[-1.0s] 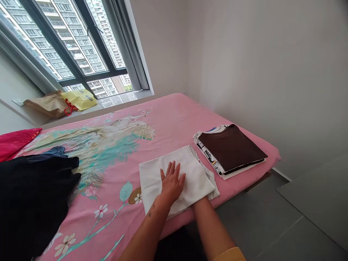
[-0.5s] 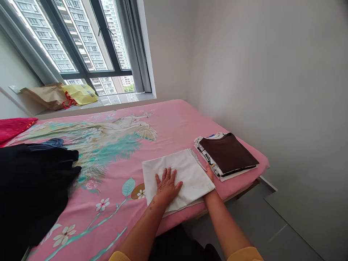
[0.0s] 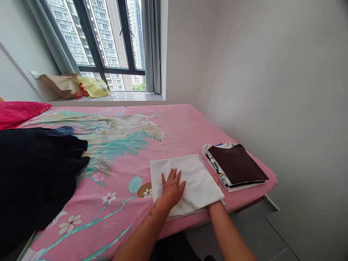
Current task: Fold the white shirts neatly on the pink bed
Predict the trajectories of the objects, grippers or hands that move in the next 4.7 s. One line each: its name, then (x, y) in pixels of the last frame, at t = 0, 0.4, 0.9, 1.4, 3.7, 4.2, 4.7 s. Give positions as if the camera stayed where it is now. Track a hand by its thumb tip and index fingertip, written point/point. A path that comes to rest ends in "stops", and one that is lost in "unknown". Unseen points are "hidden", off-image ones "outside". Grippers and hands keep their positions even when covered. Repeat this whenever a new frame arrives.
white T-shirt: (185, 185) (185, 186) (182, 185) (182, 183) (144, 206) (121, 214) (141, 204)
left hand: (184, 182)/(181, 172) (158, 212)/(156, 192) (159, 228)/(165, 211) (179, 206)/(182, 199) unknown
right hand: (212, 172)/(197, 175) (218, 172)/(212, 170) (209, 189)/(209, 181) (207, 181)/(210, 179) (129, 204)/(124, 205) (67, 183)/(75, 179) (128, 199)/(126, 192)

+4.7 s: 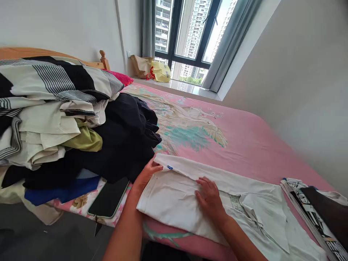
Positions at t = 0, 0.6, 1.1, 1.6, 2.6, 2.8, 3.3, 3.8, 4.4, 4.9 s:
white T-shirt: (220, 207) (213, 201) (217, 203) (219, 200) (215, 197) (214, 195) (240, 200) (229, 200) (229, 200) (231, 193)
left hand: (162, 163)/(160, 155) (164, 164)/(162, 156) (171, 145)/(168, 147) (170, 147)/(168, 146) (183, 191)/(186, 184) (235, 210)/(244, 202) (260, 162)/(254, 162) (185, 178)/(185, 177) (159, 187)/(156, 185) (159, 170)/(154, 172)
right hand: (198, 190)/(195, 181) (277, 215)/(278, 206) (274, 203)/(278, 211) (275, 216)/(276, 208) (284, 219)/(297, 237) (283, 221)/(291, 233) (299, 171)/(295, 177) (274, 201)/(269, 192) (288, 214)/(284, 217) (313, 207)/(306, 207)

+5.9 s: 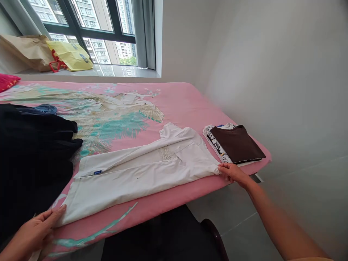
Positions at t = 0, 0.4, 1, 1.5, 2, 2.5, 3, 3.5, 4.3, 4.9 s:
white T-shirt: (155, 167) (156, 168) (158, 170) (155, 171) (157, 171) (155, 169) (156, 168) (156, 167) (160, 170) (161, 170)
right hand: (217, 167)/(218, 169) (218, 164)/(219, 169) (214, 167)/(218, 173) (185, 195)/(178, 184) (198, 152)/(198, 148) (197, 143)/(197, 142) unknown

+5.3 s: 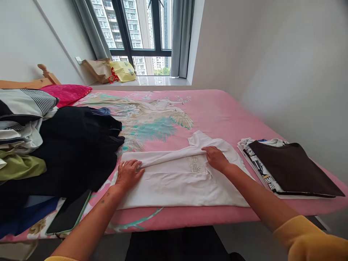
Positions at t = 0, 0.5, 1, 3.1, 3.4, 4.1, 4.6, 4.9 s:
white T-shirt: (186, 175) (183, 178) (184, 178) (187, 183) (186, 182) (184, 181) (182, 185) (182, 185)
left hand: (140, 170)/(141, 164) (131, 166)/(136, 165) (122, 169)/(128, 169) (112, 206)/(106, 207) (111, 204)/(108, 194) (125, 172)/(130, 172) (126, 174)/(131, 172) (124, 171)/(128, 172)
right hand: (208, 154)/(202, 150) (197, 138)/(189, 132) (213, 146)/(215, 147) (257, 199)/(260, 199) (259, 195)/(264, 195) (223, 169)/(219, 166) (226, 170)/(220, 166) (230, 169)/(222, 163)

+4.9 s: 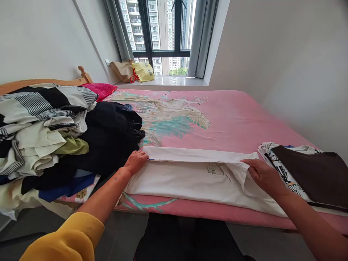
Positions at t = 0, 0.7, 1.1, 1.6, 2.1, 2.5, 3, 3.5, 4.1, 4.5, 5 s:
white T-shirt: (200, 175) (201, 175) (201, 175) (201, 175) (201, 175) (204, 173) (212, 172) (206, 172) (212, 173) (206, 171) (199, 173)
left hand: (146, 159)/(149, 161) (163, 163)/(166, 156) (156, 168)/(159, 159) (155, 185)/(155, 169) (198, 175)/(200, 163) (224, 178)/(222, 163) (227, 174)/(234, 165) (223, 175)/(229, 176) (257, 170)/(257, 175) (260, 172)/(261, 171) (260, 198)/(265, 190)
right hand: (250, 168)/(241, 161) (196, 172)/(194, 162) (198, 183)/(196, 169) (193, 192)/(193, 173) (228, 195)/(223, 188) (273, 196)/(263, 189) (276, 193)/(268, 189) (277, 200)/(270, 196) (274, 188)/(266, 185) (243, 162)/(238, 154) (265, 153)/(262, 152)

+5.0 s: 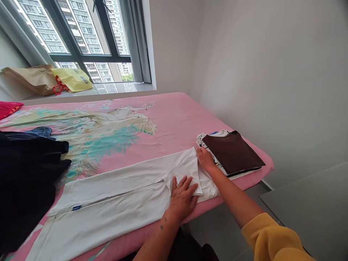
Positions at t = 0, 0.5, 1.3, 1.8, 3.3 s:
white T-shirt: (139, 197) (138, 197) (144, 201) (144, 201) (120, 211)
left hand: (197, 196)/(199, 186) (184, 184)/(188, 177) (160, 179)/(158, 165) (64, 219)/(55, 208) (49, 208)/(58, 197)
right hand: (197, 150)/(197, 149) (194, 151)/(190, 147) (178, 167)/(181, 157) (170, 174)/(172, 165) (69, 213)/(72, 204)

